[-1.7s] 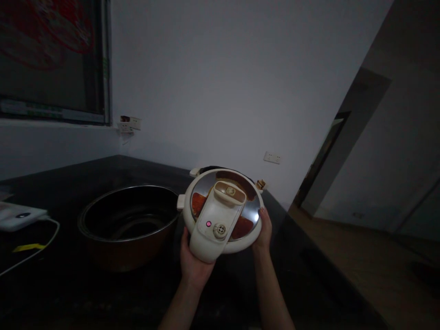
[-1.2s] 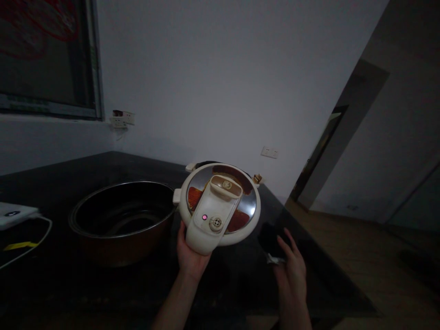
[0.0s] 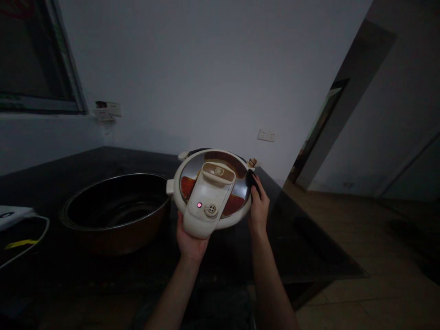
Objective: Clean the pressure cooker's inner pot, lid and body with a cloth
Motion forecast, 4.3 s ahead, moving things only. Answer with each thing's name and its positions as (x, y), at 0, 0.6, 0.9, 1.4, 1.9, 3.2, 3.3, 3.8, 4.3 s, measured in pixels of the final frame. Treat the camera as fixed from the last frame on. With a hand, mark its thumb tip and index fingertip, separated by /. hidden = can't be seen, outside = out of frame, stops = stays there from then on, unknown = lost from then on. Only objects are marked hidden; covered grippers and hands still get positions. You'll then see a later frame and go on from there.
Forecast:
black and white cloth: (253, 185) (240, 210) (232, 225) (256, 189) (242, 208) (239, 157) (238, 159) (243, 201) (236, 157)
left hand: (182, 211)/(189, 198) (184, 211)/(194, 201) (184, 212)/(195, 200) (186, 212)/(192, 201) (185, 212)/(194, 201) (193, 215)/(193, 204) (193, 215)/(193, 204) (193, 217)/(196, 207) (193, 218)/(196, 207)

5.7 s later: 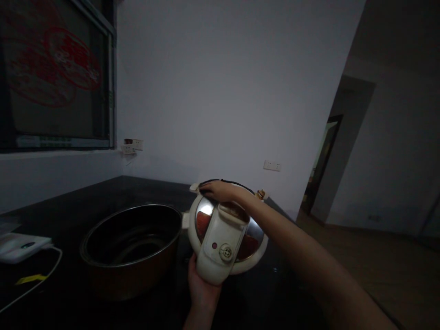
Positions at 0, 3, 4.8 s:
black and white cloth: (205, 190) (193, 226) (192, 208)
right hand: (204, 195)/(198, 193) (196, 238)/(186, 227) (193, 212)/(190, 204)

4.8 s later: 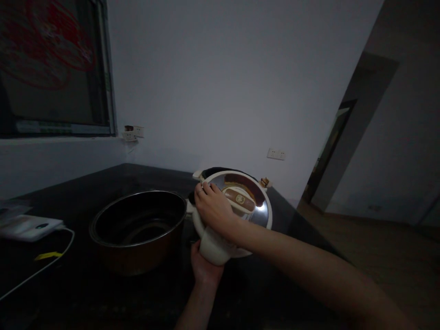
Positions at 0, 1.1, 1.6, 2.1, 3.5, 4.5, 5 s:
black and white cloth: (196, 194) (211, 207) (222, 183) (216, 172) (251, 187) (246, 181) (255, 238)
right hand: (197, 198)/(194, 190) (212, 203)/(205, 208) (228, 182)/(222, 182) (221, 178)/(209, 176) (259, 200)/(246, 188) (252, 196)/(237, 186) (248, 264)/(245, 237)

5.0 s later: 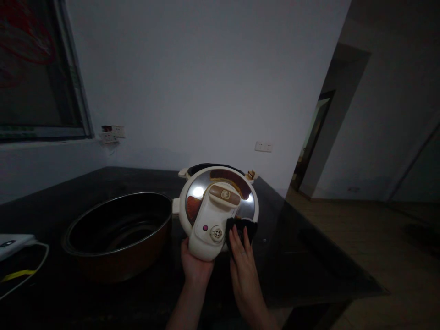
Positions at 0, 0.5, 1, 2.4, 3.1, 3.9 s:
black and white cloth: (241, 230) (226, 168) (209, 167) (239, 244) (250, 275) (242, 270)
right hand: (236, 255)/(232, 230) (231, 179)/(218, 171) (220, 174)/(204, 169) (234, 271)/(233, 247) (254, 264)/(252, 255) (262, 210)/(244, 207)

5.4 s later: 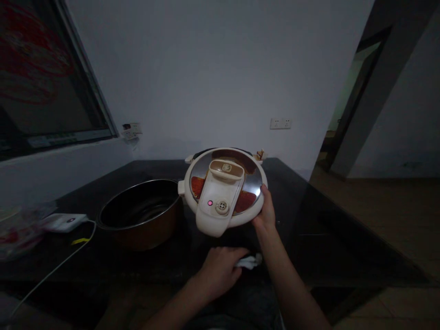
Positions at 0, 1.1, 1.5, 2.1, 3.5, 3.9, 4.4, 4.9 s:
black and white cloth: (246, 258) (194, 218) (217, 236) (223, 233) (170, 214) (190, 230) (198, 212) (207, 228)
left hand: (239, 271)/(253, 258) (199, 232)/(195, 217) (214, 254)/(222, 233) (222, 245)/(234, 239) (171, 218)/(177, 211) (190, 231)/(189, 217) (205, 223)/(196, 203) (215, 240)/(214, 219)

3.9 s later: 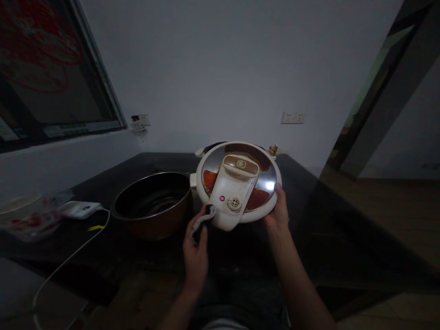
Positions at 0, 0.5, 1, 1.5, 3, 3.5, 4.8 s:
black and white cloth: (203, 223) (211, 206) (220, 223) (218, 191) (240, 206) (211, 222) (227, 218)
left hand: (203, 224)/(201, 210) (217, 217)/(209, 197) (227, 234)/(227, 213) (224, 206)/(228, 184) (255, 223)/(249, 229) (211, 207)/(210, 226) (225, 240)/(232, 211)

